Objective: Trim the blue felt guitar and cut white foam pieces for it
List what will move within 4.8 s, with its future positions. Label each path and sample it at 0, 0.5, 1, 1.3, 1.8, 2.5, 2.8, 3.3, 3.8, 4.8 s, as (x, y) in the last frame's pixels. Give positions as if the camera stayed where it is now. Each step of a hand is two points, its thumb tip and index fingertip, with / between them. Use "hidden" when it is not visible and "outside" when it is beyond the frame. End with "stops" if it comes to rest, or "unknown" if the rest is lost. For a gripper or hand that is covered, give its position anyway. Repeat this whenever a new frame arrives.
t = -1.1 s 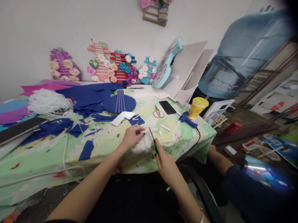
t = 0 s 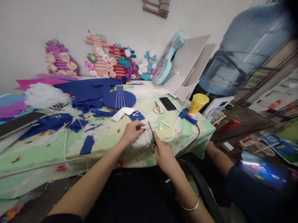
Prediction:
white foam strip: (147, 127) (147, 127) (147, 127) (146, 127) (146, 126) (146, 126) (146, 126) (146, 126) (146, 126) (148, 136)
left hand: (144, 128)/(145, 126) (144, 128)/(145, 126) (144, 129)/(146, 127) (144, 128)/(146, 126) (144, 128)/(145, 127) (144, 128)/(147, 126) (144, 128)/(147, 127) (143, 128)/(146, 126) (144, 128)/(147, 127) (145, 138)/(149, 138)
right hand: (157, 147)/(154, 132) (156, 147)/(154, 132) (156, 146)/(154, 131) (156, 146)/(154, 131) (156, 148)/(154, 132) (155, 143)/(153, 128) (154, 143)/(153, 129) (156, 146)/(153, 131) (156, 146)/(153, 130) (158, 158)/(154, 139)

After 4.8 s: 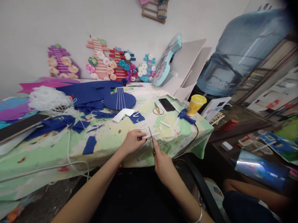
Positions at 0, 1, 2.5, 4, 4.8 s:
green utility knife: (154, 145) (154, 147) (153, 147) (158, 115) (159, 115)
white foam strip: (148, 136) (148, 137) (148, 136) (135, 123) (137, 119)
small white foam rectangle: hidden hidden hidden (154, 128) (137, 122)
left hand: (145, 138)/(149, 138) (145, 138)/(148, 137) (148, 137)/(149, 138) (133, 116)/(132, 117) (135, 118)/(133, 119)
right hand: (158, 157)/(154, 139) (157, 160)/(154, 142) (157, 160)/(154, 143) (160, 119)/(155, 115) (141, 120)/(136, 116)

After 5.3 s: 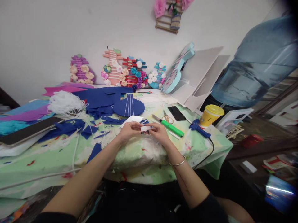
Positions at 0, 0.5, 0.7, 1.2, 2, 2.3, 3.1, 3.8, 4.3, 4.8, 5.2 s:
green utility knife: (169, 126) (169, 126) (169, 126) (169, 126) (169, 126) (169, 126) (169, 126) (169, 126) (169, 126) (169, 125) (180, 132)
white foam strip: (145, 129) (145, 129) (145, 128) (142, 132) (144, 129) (145, 128) (143, 131) (142, 131) (144, 131) (155, 138) (159, 143)
small white foam rectangle: (145, 132) (145, 132) (145, 131) (135, 126) (142, 129) (144, 129) hidden hidden hidden hidden (134, 134)
left hand: (145, 133)/(144, 127) (145, 132)/(144, 128) (144, 131)/(142, 128) (133, 128)/(133, 129) (141, 131)/(142, 130) (143, 130)/(144, 127) (140, 133)/(143, 130) (140, 133)/(142, 131) (144, 132)/(144, 131) (156, 139)/(156, 137) (160, 144)/(161, 144)
right hand: (148, 132)/(145, 125) (148, 131)/(146, 127) (148, 130)/(146, 126) (146, 133)/(142, 131) (146, 132)/(142, 128) (148, 131)/(145, 126) (148, 132)/(144, 129) (147, 131)/(144, 129) (155, 127)/(151, 122) (168, 128)/(171, 125) (179, 137)/(177, 138)

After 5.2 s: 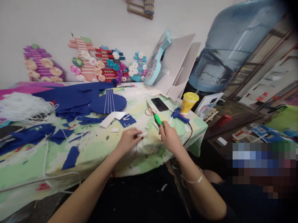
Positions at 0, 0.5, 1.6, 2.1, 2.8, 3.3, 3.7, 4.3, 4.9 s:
green utility knife: (158, 121) (153, 145) (152, 145) (151, 145) (152, 146) (151, 147) (153, 152) (154, 153) (163, 122)
white foam strip: (142, 134) (142, 135) (141, 135) (142, 135) (142, 134) (142, 136) (144, 141) (144, 140) (120, 119)
left hand: (143, 136)/(143, 135) (143, 136)/(144, 135) (142, 136)/(144, 134) (142, 136)/(144, 135) (141, 136)/(144, 134) (142, 138)/(145, 137) (144, 142)/(146, 143) (144, 142)/(146, 143) (120, 122)/(118, 118)
right hand: (159, 126)/(158, 127) (157, 154)/(155, 139) (156, 154)/(153, 139) (156, 154)/(153, 139) (156, 155)/(153, 141) (157, 158)/(153, 141) (159, 165)/(155, 147) (160, 166)/(155, 148) (165, 127)/(165, 120)

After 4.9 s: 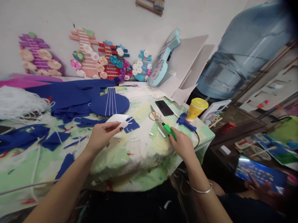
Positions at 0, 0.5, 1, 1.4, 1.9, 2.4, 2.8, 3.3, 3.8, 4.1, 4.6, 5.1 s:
white foam strip: (123, 125) (106, 121) (108, 126) (105, 133) (126, 130) hidden hidden hidden (114, 119) (108, 119) (106, 122) hidden
curved white foam sheet: (117, 120) (117, 120) (117, 120) (117, 120) (117, 120) (117, 120) (117, 120) (117, 120) (117, 120) (117, 120) (117, 120) (113, 125)
white string snippets: (130, 121) (130, 121) (130, 121) (129, 121) (140, 114) hidden hidden hidden hidden (145, 134) (127, 122) (104, 105)
left hand: (123, 128)/(121, 123) (107, 122)/(106, 120) (108, 126)/(109, 123) (118, 133)/(109, 134) (127, 128)/(126, 128) (130, 128)/(130, 130) (124, 127)/(126, 128) (123, 132)/(125, 132) (119, 120)/(119, 124) (113, 121)/(112, 125) (109, 124)/(108, 128) (112, 129)/(108, 128)
right hand: (171, 135)/(171, 127) (150, 138)/(148, 128) (149, 128)/(141, 128) (128, 122)/(127, 120) (141, 112)/(141, 114) (138, 118)/(135, 118) (143, 122)/(141, 122) (131, 139)/(132, 134) (157, 134)/(154, 133) (146, 138)/(149, 139) (139, 138)/(143, 139) (105, 106)/(109, 112)

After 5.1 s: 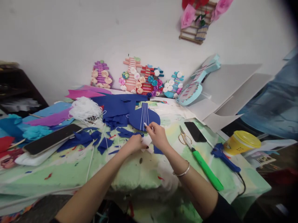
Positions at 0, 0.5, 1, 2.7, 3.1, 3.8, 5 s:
small white foam piece: hidden hidden hidden hidden (145, 139) (144, 138) (151, 124)
curved white foam sheet: (146, 141) (95, 127) hidden (93, 131) stops
blue felt square: (158, 149) (158, 149) (158, 149) (158, 149) (158, 149) (164, 142) (165, 129)
white string snippets: (146, 125) (103, 109) hidden hidden hidden hidden hidden
left hand: (145, 145)/(142, 144) (95, 136)/(90, 139) unknown
right hand: (147, 126)/(149, 131) (103, 109)/(105, 115) (113, 119)/(112, 119) unknown

